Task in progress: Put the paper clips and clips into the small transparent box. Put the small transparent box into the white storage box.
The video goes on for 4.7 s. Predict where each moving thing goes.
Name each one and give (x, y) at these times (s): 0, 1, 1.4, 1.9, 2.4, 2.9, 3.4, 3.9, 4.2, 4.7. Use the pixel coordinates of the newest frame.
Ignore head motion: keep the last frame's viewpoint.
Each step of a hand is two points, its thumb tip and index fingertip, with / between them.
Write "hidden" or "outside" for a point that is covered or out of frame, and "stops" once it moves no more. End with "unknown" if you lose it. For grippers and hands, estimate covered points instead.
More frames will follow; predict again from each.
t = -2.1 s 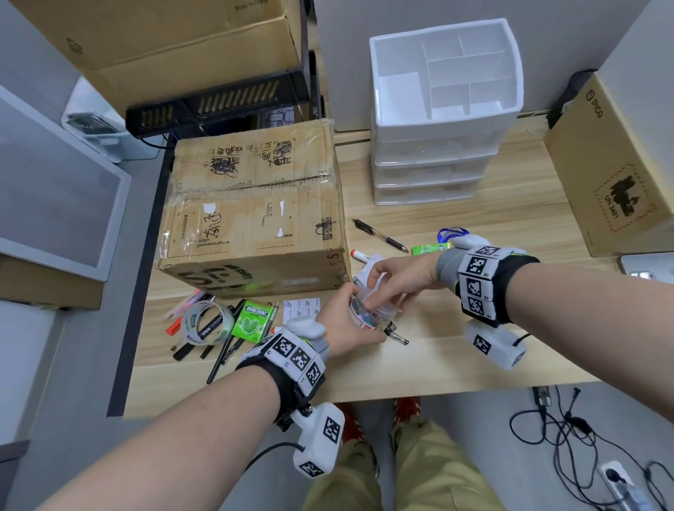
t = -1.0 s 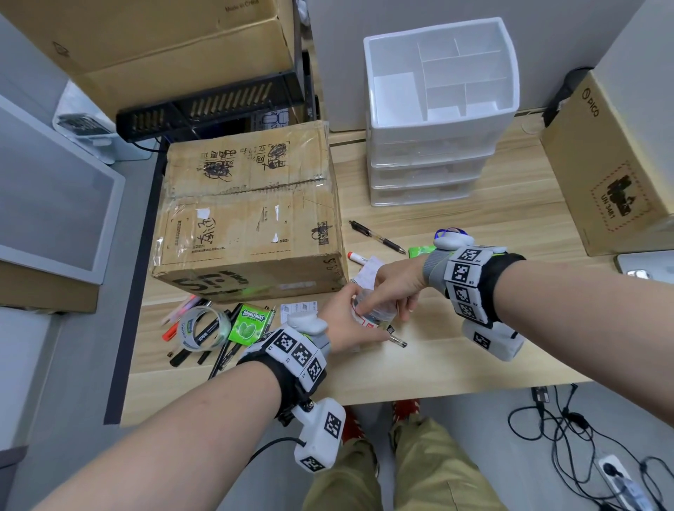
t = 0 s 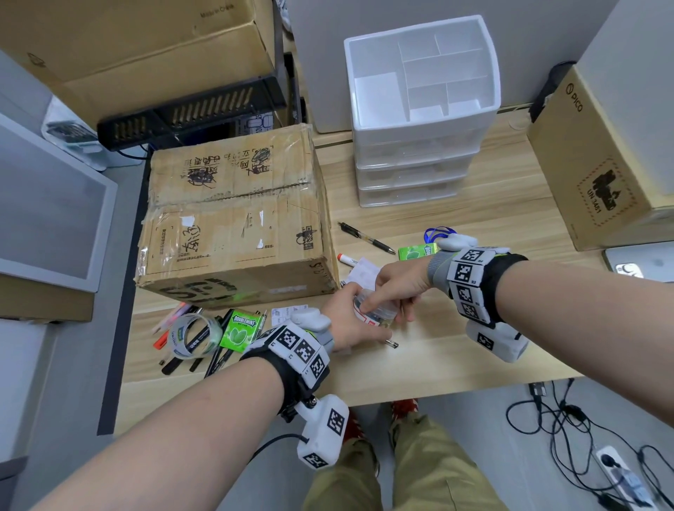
small transparent round box: (379, 309) (401, 291) (402, 242) (376, 77) (374, 73) (372, 81) (374, 76) (380, 78) stops
left hand: (392, 334)/(368, 304) (418, 313)/(390, 287) (429, 267)/(399, 240) (399, 111)/(360, 67) (376, 116)/(357, 83) (363, 121)/(357, 93) (372, 137)/(362, 113) (401, 194)/(409, 185) (366, 290)/(368, 288) (331, 329)/(331, 329)
right hand: (359, 310)/(381, 313) (384, 288)/(408, 296) (394, 244)/(406, 229) (377, 67)/(391, 37) (369, 59)/(387, 39) (368, 62)/(385, 47) (366, 74)/(388, 54) (403, 140)/(400, 132) (393, 246)/(388, 242) (353, 310)/(355, 304)

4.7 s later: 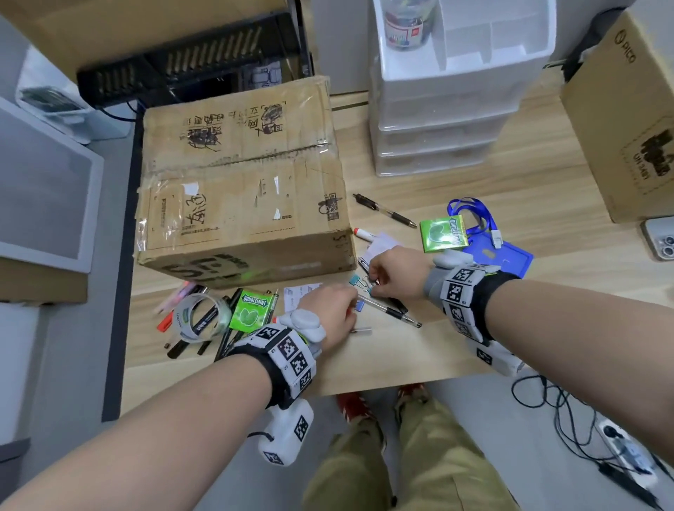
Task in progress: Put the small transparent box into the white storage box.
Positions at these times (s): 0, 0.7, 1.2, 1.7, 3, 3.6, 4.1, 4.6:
small transparent round box: (408, 21) (408, 21) (408, 21) (408, 21) (408, 21) (403, 26) (398, 30) (399, 45)
small colored binder clips: (358, 288) (364, 284) (354, 276) hidden (476, 118) hidden hidden hidden
left hand: (350, 309)/(350, 309) (359, 311)/(356, 309) (323, 306)/(324, 310) (312, 309)/(308, 313) (467, 96)/(469, 75) (367, 46)/(365, 27) (379, 54)/(366, 27) (448, 35)/(397, 23)
right hand: (374, 288)/(375, 282) (373, 290)/(374, 283) (372, 272)/(372, 283) (348, 279)/(366, 276) (439, 95)/(445, 109) outside outside (394, 1)/(427, 19)

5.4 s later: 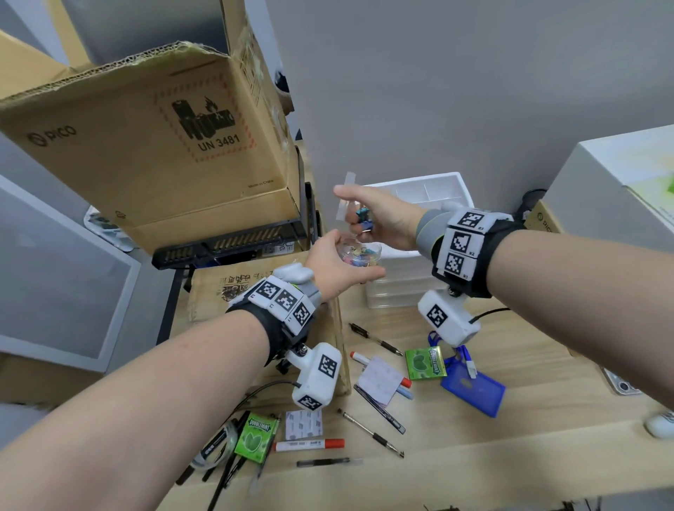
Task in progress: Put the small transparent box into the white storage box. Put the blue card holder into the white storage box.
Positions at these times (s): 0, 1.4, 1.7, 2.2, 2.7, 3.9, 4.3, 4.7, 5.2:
small transparent round box: (359, 254) (361, 263) (369, 261) (376, 249) (378, 205) (384, 211) stops
blue card holder with lanyard: (473, 389) (473, 389) (473, 389) (473, 389) (473, 389) (473, 389) (471, 389) (479, 388) (457, 327)
left hand: (386, 269)/(357, 243) (380, 282)/(353, 253) (392, 279)/(365, 249) (398, 260)/(370, 240) (376, 246)/(355, 220) (413, 305)/(416, 297) (401, 341)/(404, 334) (406, 355)/(406, 352) (431, 324)/(423, 310)
right hand: (332, 195)/(344, 207) (336, 257)/(366, 260) (344, 239)/(390, 262) (360, 240)/(388, 249) (379, 206)/(389, 193) (444, 322)/(442, 310) (464, 399)/(471, 358) (468, 386)/(472, 372) (440, 322)/(435, 318)

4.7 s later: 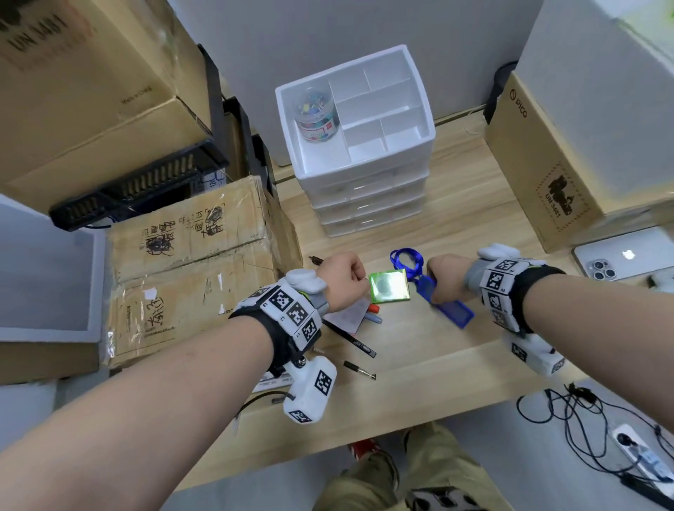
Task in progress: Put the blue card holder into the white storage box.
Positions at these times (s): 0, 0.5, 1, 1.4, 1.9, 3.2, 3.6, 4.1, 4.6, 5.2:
blue card holder with lanyard: (444, 301) (404, 241) (355, 210) (312, 190) (278, 161) (271, 242) (283, 225) (284, 155) (210, 176) (258, 200)
left hand: (362, 280)/(363, 276) (379, 241)/(370, 227) (330, 185)/(332, 192) (307, 155)/(299, 168) (256, 127)/(257, 150) (292, 204)/(288, 218) (297, 180)/(300, 201) (279, 120)/(281, 124) (210, 143)/(205, 158) (264, 189)/(266, 196)
right hand: (435, 300)/(439, 286) (389, 238)/(384, 234) (369, 185)/(341, 183) (310, 177)/(302, 180) (291, 202)/(279, 210) (310, 171)/(320, 181) (304, 170)/(318, 180) (301, 195)/(310, 208) (258, 218)/(263, 241) (269, 193)/(287, 174)

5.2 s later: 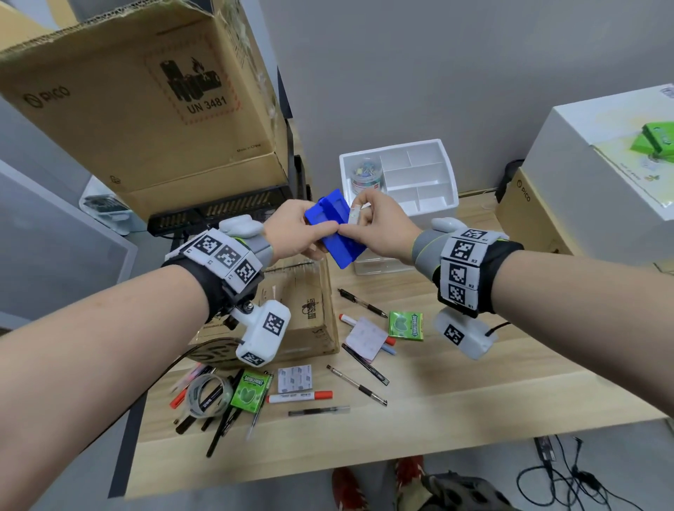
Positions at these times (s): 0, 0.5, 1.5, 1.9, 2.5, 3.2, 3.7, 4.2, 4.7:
blue card holder with lanyard: (336, 229) (341, 233) (353, 240) (350, 240) (347, 241) (379, 196) (411, 169) (405, 179) (415, 179)
left hand: (336, 223)/(334, 229) (335, 240)/(338, 238) (336, 222)/(333, 223) (340, 227)/(339, 231) (330, 221)/(335, 220) (366, 188)/(358, 166) (363, 187)/(360, 172) (356, 204)/(361, 195) (363, 230)/(374, 229)
right hand: (338, 226)/(353, 215) (347, 218)/(353, 222) (351, 227)/(355, 223) (355, 235)/(351, 234) (341, 241)/(348, 238) (391, 194)/(381, 180) (435, 161)/(415, 162) (429, 172)/(415, 176) (407, 186)/(396, 180)

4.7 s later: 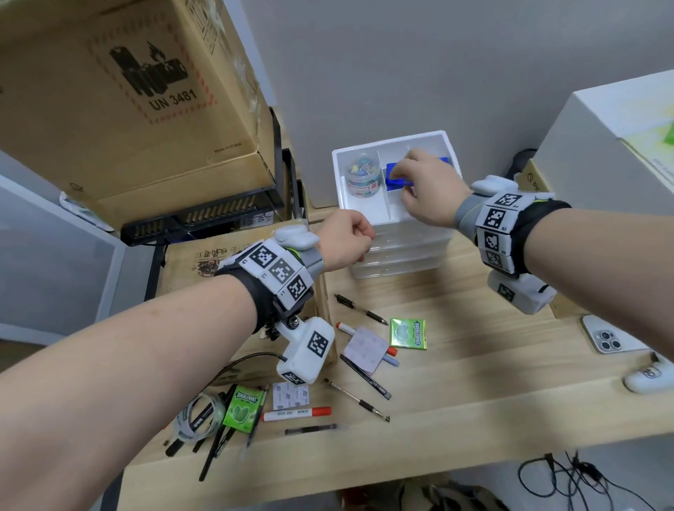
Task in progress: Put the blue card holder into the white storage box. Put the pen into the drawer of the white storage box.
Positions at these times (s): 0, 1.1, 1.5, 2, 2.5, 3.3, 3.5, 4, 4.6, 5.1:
white marker with red cap: (368, 339) (366, 337) (386, 303) (402, 300) (373, 302) (381, 337) (380, 339) (399, 336) (420, 350) (442, 365)
black retractable pen: (361, 310) (361, 310) (361, 310) (361, 310) (361, 307) (377, 343) (376, 343) (394, 340) (430, 344) (433, 331)
light blue pen: (391, 359) (391, 359) (391, 359) (391, 359) (391, 359) hidden hidden hidden (445, 357) hidden
clear gel pen with black grip: (357, 399) (357, 399) (357, 399) (357, 399) (362, 407) (332, 439) (323, 446) (313, 427) (340, 431) (403, 370)
white marker with red cap: (297, 414) (297, 414) (297, 414) (297, 414) (297, 414) (297, 414) (297, 414) (318, 425) (336, 428) (398, 380)
black pen with clear cap: (313, 429) (313, 429) (313, 429) (313, 429) (313, 429) (313, 429) (313, 429) (322, 437) (344, 422) (393, 330)
small pale sticky note pad: (365, 350) (365, 350) (365, 350) (365, 350) (365, 350) (365, 350) (362, 348) (382, 341) (373, 331) (373, 331)
left hand: (360, 240)/(372, 240) (356, 383)/(366, 380) (360, 380)/(373, 376) (366, 381)/(373, 376) (358, 404)/(364, 403) (347, 440)/(321, 430) (329, 439)/(319, 430) (304, 421)/(304, 416) (333, 428)/(320, 433) (413, 340)/(414, 352)
right hand: (409, 189)/(396, 182) (387, 345)/(385, 336) (397, 285)/(395, 291) (375, 283)/(382, 287) (379, 316)/(380, 310) (382, 352)/(388, 347) (384, 354)/(387, 347) (413, 355)/(419, 351) (423, 362)/(431, 366) (399, 303)/(402, 323)

